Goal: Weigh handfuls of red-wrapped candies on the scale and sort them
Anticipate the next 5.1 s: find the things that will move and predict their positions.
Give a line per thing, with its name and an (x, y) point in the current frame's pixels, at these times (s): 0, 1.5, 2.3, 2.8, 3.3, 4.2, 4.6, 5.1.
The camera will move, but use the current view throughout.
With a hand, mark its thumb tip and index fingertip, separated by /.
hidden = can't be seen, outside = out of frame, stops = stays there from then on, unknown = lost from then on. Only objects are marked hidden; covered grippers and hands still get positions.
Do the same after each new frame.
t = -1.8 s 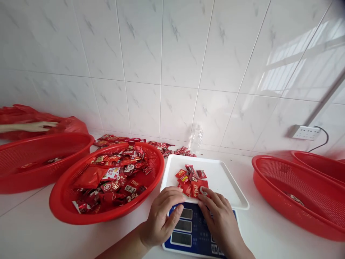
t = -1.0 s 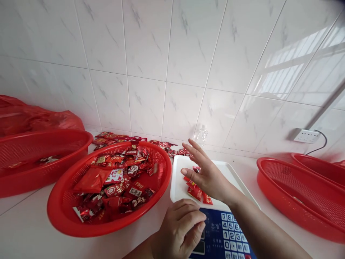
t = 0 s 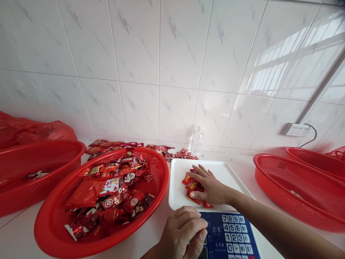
handful of red-wrapped candies: (195, 187) (196, 184) (190, 186) (207, 166) (207, 183) (209, 188) (208, 178) (185, 189)
right hand: (191, 195)/(187, 173) (196, 164)/(194, 170) (181, 188)/(184, 182) (202, 162)/(209, 168) (201, 183)/(201, 179) (204, 196)/(200, 182) (202, 181)/(203, 176) (180, 203)/(175, 183)

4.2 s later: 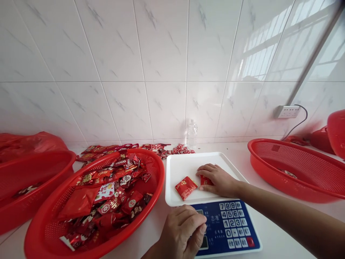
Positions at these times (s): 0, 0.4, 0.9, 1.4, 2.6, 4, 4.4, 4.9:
handful of red-wrapped candies: (205, 181) (203, 172) (180, 186) (181, 186) (217, 192) (179, 213) (179, 225) (46, 184)
left hand: (202, 227)/(209, 224) (202, 228)/(208, 225) (201, 228)/(207, 225) (201, 228)/(208, 226) (189, 209)/(187, 182) (200, 226)/(199, 199) (188, 228)/(188, 199) (64, 176)/(65, 171)
right hand: (200, 189)/(195, 176) (197, 175)/(198, 170) (176, 200)/(170, 181) (179, 195)/(171, 179) (206, 185)/(208, 172) (180, 254)/(180, 195) (203, 246)/(206, 211) (203, 243)/(203, 219)

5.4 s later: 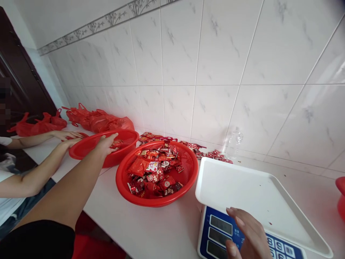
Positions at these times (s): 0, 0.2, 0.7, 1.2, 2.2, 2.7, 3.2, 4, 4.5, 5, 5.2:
red square packet and dark red candy: hidden hidden hidden hidden hidden hidden hidden (189, 158) (213, 163) (222, 185) (222, 185)
left hand: (119, 132)/(117, 134) (133, 134)/(129, 133) (174, 183)/(179, 171) (168, 167)/(176, 161) unknown
right hand: (228, 235)/(235, 219) (226, 236)/(229, 221) (217, 234)/(211, 226) (218, 228)/(210, 222) (220, 228)/(214, 217) (226, 228)/(217, 219) (223, 233)/(213, 222) (219, 236)/(212, 225) (218, 238)/(210, 232) (217, 239)/(210, 234) (215, 237)/(208, 229)

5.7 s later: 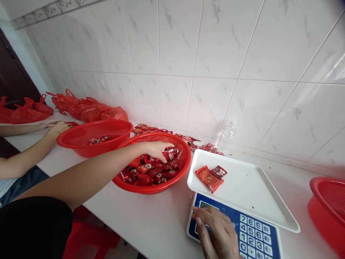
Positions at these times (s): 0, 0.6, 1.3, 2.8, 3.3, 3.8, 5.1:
red square packet and dark red candy: (211, 177) (211, 177) (211, 177) (211, 177) (202, 164) (209, 161) (217, 163)
bunch of red and white candy packets: (170, 153) (214, 160) (221, 179) (220, 177) (211, 172) (218, 166) hidden
left hand: (167, 162)/(174, 146) (222, 154)/(214, 149) (214, 147)/(211, 145) (198, 195)/(204, 193) (198, 198)/(204, 195) (197, 197)/(204, 195) (199, 195)/(205, 195)
right hand: (202, 220)/(195, 214) (201, 217)/(195, 210) (203, 217)/(195, 208) (206, 180)/(211, 161) (203, 174)/(203, 165) (215, 164)/(214, 165) unknown

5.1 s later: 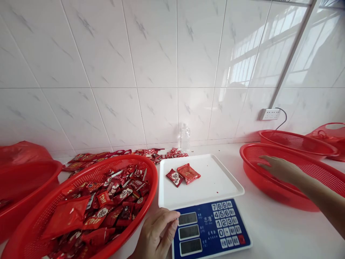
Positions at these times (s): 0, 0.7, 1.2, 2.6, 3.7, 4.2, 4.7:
red square packet and dark red candy: (183, 175) (183, 175) (175, 177) hidden hidden hidden hidden
handful of red-wrapped candies: hidden hidden hidden hidden (124, 210) (130, 209) (126, 185)
left hand: (175, 222)/(181, 219) (174, 226)/(181, 222) (174, 228)/(181, 223) (177, 227)/(183, 224) (128, 238)/(134, 199) (134, 225)/(135, 211) (128, 194)/(131, 190)

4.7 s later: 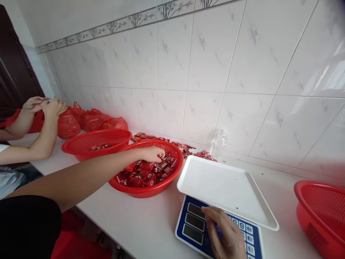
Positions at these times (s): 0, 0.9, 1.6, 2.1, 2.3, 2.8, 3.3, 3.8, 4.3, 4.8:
handful of red-wrapped candies: (161, 155) (205, 175) (205, 175) (205, 175) (205, 175) (208, 179) (204, 176) (204, 175) (209, 178) (208, 179)
small red-wrapped candy: hidden hidden (161, 168) (185, 147) (198, 157) hidden hidden hidden hidden hidden
left hand: (161, 162)/(163, 161) (193, 159)/(192, 160) (158, 173)/(161, 171) (187, 150)/(187, 148) (201, 161)/(202, 161) (235, 185)/(236, 175) (218, 163)/(209, 166) (214, 161)/(212, 159) (221, 182)/(219, 175) (213, 170)/(210, 167)
right hand: (210, 221)/(203, 212) (209, 219)/(201, 212) (207, 219)/(199, 211) (208, 214)/(199, 207) (207, 214)/(199, 207) (207, 214)/(198, 207) (206, 214)/(197, 208) (205, 214)/(196, 208) (205, 214)/(196, 209) (204, 219)/(195, 212)

